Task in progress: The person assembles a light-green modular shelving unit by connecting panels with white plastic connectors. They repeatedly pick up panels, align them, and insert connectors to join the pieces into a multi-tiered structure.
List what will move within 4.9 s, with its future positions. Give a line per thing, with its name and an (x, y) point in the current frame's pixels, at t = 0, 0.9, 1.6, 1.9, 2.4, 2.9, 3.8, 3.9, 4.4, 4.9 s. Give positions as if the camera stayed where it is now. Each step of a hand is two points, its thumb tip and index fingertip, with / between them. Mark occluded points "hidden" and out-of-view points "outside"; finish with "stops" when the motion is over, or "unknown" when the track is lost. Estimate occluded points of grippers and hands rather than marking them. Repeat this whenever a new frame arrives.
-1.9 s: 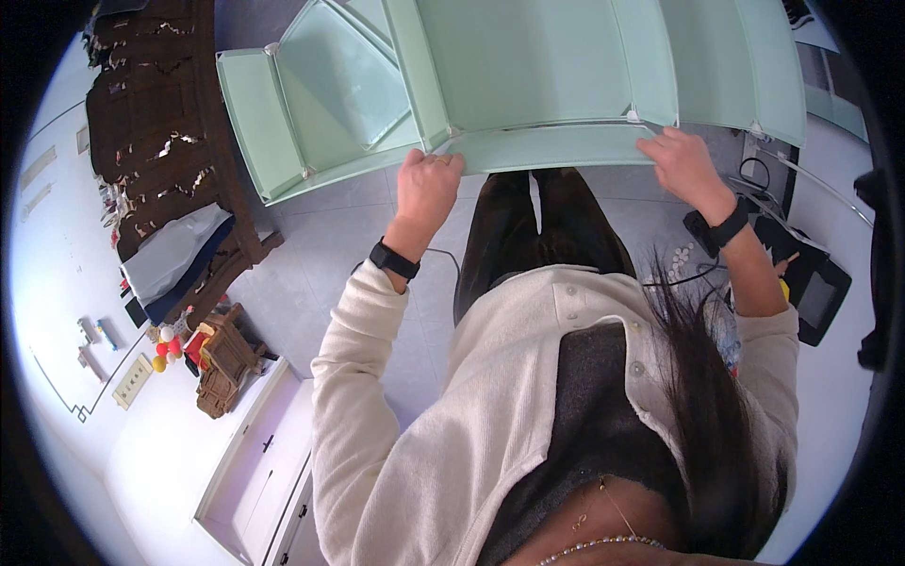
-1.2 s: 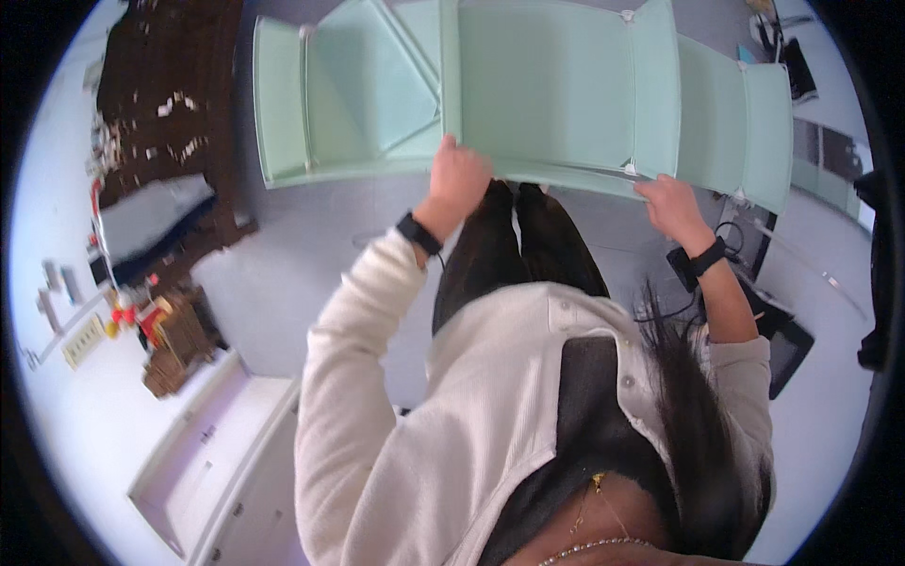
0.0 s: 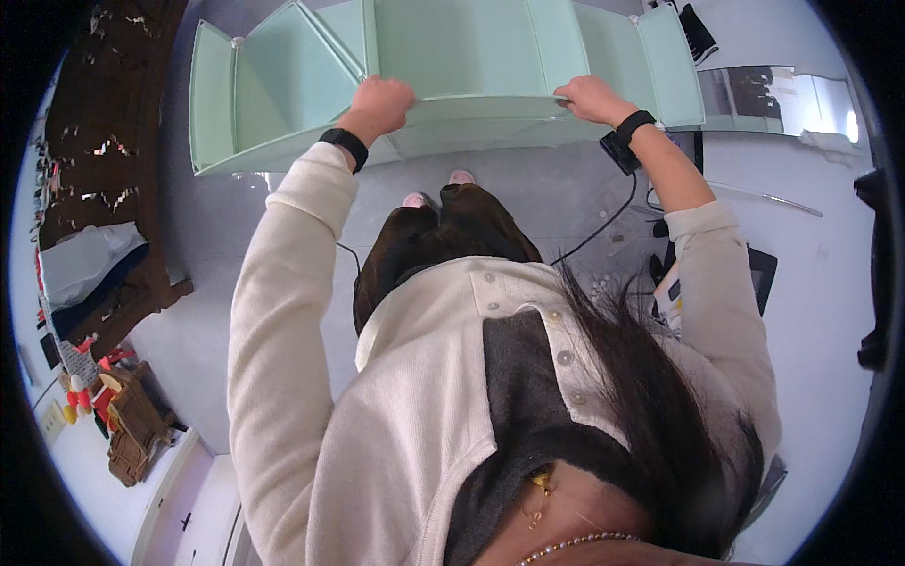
light-green plastic panel: (294, 74) (294, 74) (294, 74) (294, 74) (294, 74) (279, 72) (248, 36) outside (687, 84) (614, 118)
left hand: (389, 111)/(393, 111) (389, 125)/(387, 127) (432, 123)/(433, 105) (433, 129)/(432, 111) (421, 119)/(418, 121) (343, 69)/(336, 65) (229, 50)/(232, 56) (221, 19)/(226, 20) (625, 111)/(614, 79) (561, 118)/(569, 89)
right hand: (567, 103)/(565, 100) (560, 118)/(557, 117) (546, 122)/(539, 112) (542, 115)/(537, 109) (542, 114)/(545, 110) (540, 104)/(536, 86) (526, 134)/(526, 125) (537, 109)/(538, 99) (718, 128)/(710, 121) (659, 118)/(651, 113)

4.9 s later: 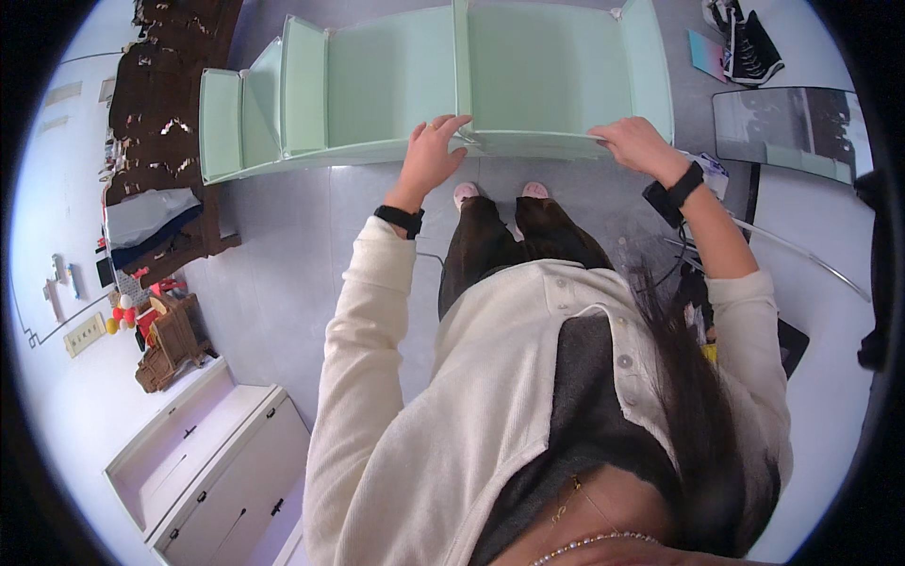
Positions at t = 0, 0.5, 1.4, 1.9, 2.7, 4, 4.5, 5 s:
left hand: (457, 150)/(466, 117) (462, 136)/(463, 128) (500, 136)/(501, 130) (494, 132)/(498, 125) (505, 149)/(495, 145) (532, 151)/(526, 147) (537, 150)/(533, 151) (448, 190)/(448, 176)
right hand: (605, 143)/(596, 137) (596, 139)/(583, 134) (607, 145)/(594, 134) (644, 146)/(636, 146) (636, 156)/(631, 154) (583, 153)/(583, 150) (587, 148)/(588, 147) (576, 118)/(578, 109)

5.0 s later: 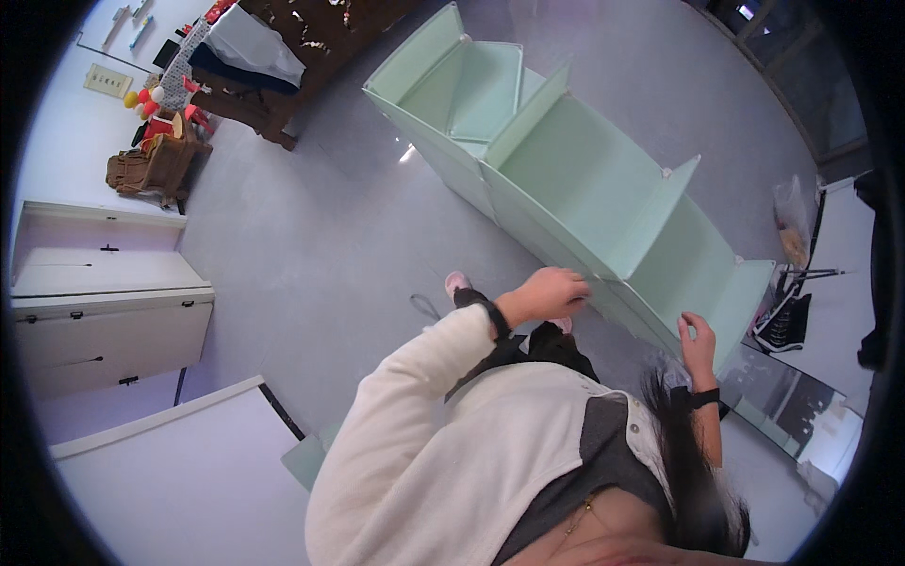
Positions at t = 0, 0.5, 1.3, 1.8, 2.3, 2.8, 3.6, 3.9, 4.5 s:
narrow light-green panel: (474, 92) (474, 92) (474, 92) (506, 111) (499, 74) (436, 60) (358, 163) (349, 126) (351, 171)
narrow light-green panel: hidden hidden hidden hidden hidden (418, 43) (344, 40) (361, 35) (366, 16)
left hand: (580, 305)/(587, 295) (215, 234)/(211, 223) (161, 42)/(165, 33) (286, 37)/(296, 26) (355, 49)/(365, 48) (381, 50)/(399, 55) (334, 51)/(348, 41) (345, 50)/(364, 39) (347, 30)/(364, 19)
right hand: (682, 321)/(685, 314) (509, 212)/(518, 213) (466, 89)/(479, 93) (505, 140)/(541, 136) (488, 93)/(501, 99) (416, 99)/(425, 100) (309, 162)/(318, 162) (323, 123)/(335, 126) (319, 158)/(329, 166)

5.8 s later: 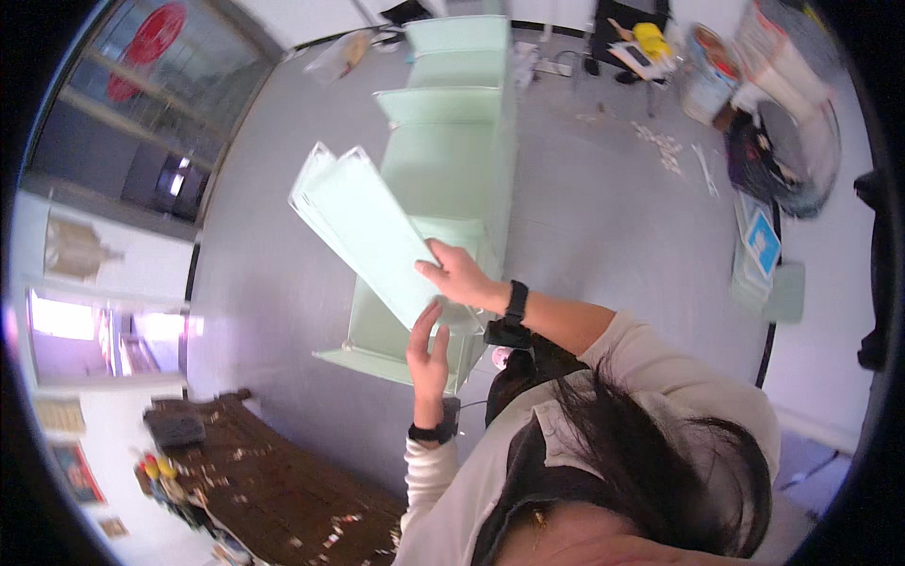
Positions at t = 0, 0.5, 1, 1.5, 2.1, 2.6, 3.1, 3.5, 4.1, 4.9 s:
narrow light-green panel: (379, 233) (698, 207) (676, 156) (653, 89) (644, 48) (641, 41) (633, 40) stops
narrow light-green panel: (356, 233) (688, 214) (667, 167) (648, 104) (642, 59) (640, 52) hidden hidden hidden hidden
handful of white plastic connectors: hidden hidden hidden hidden hidden hidden (643, 126) (641, 135) (643, 137) (586, 41)
left hand: (448, 331)/(438, 308) (493, 355)/(467, 333) (556, 179)/(531, 160) (571, 122)/(563, 115) (587, 163)/(584, 176) (622, 150)/(624, 161) (573, 122)/(569, 125) (577, 130)/(572, 124) (576, 123)/(574, 120) (573, 50)/(575, 51)
right hand: (422, 263)/(424, 254) (700, 224)/(703, 227) (685, 173)/(681, 171) (665, 106)/(662, 107) (654, 60)/(653, 62) (656, 53)/(658, 56) (649, 142)/(654, 139) (637, 145)/(644, 136) (639, 145)/(643, 140) (591, 50)/(584, 41)

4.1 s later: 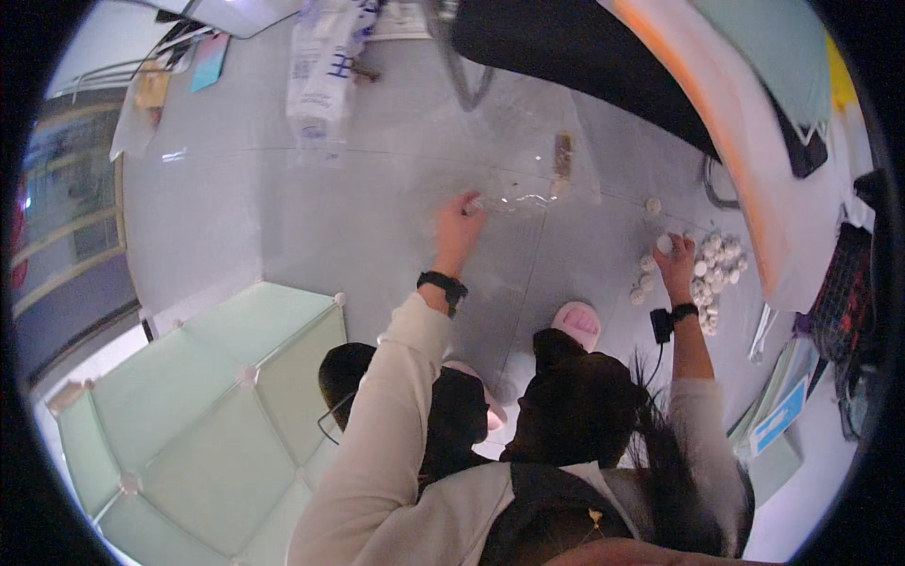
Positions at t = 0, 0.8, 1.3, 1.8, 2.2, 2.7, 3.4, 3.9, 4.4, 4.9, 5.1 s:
light-green plastic panel: (212, 474) (212, 474) (212, 474) (212, 474) (212, 474) (212, 474) (244, 540) (235, 547) (224, 552) (210, 556) (207, 556)
handful of white plastic connectors: (667, 245) hidden outside (173, 495) (163, 498) stops
round white plastic connector: hidden outside (223, 553) (201, 436) (187, 484) (176, 502) (137, 478) (118, 474) (114, 492) (99, 500) (100, 499)
left hand: (479, 218)/(476, 199) outside (173, 555)/(165, 552) (163, 483)/(163, 480) (146, 518)/(157, 507) unknown

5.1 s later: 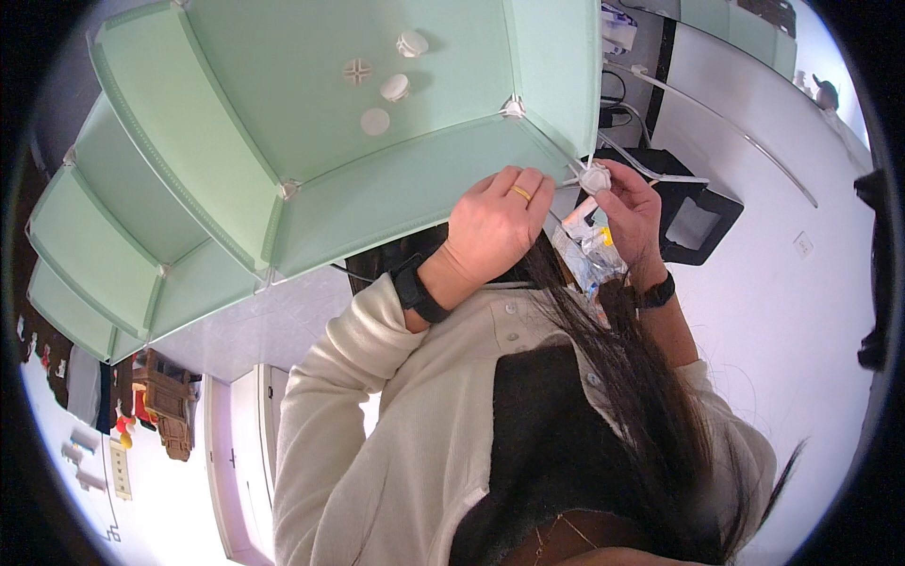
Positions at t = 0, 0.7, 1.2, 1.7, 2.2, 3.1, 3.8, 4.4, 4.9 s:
light-green plastic panel: (410, 188) (407, 184) (410, 183) (410, 182) (398, 206) (435, 177) (435, 177) (391, 192) (393, 187)
round white plastic connector: (594, 178) (592, 192) (590, 187) (588, 185) (560, 147) (482, 127) (482, 127) hidden hidden
left hand: (534, 202)/(548, 183) (534, 206)/(550, 182) (536, 212)/(545, 186) (530, 209)/(550, 183) (537, 174)/(532, 159) unknown
right hand: (597, 194)/(596, 161) (591, 209)/(600, 168) (591, 201)/(597, 165) (583, 194)/(590, 162) (573, 183)/(581, 144) (569, 116)/(569, 99) (581, 102)/(546, 95) (584, 82)/(552, 79) (582, 77)/(558, 72)

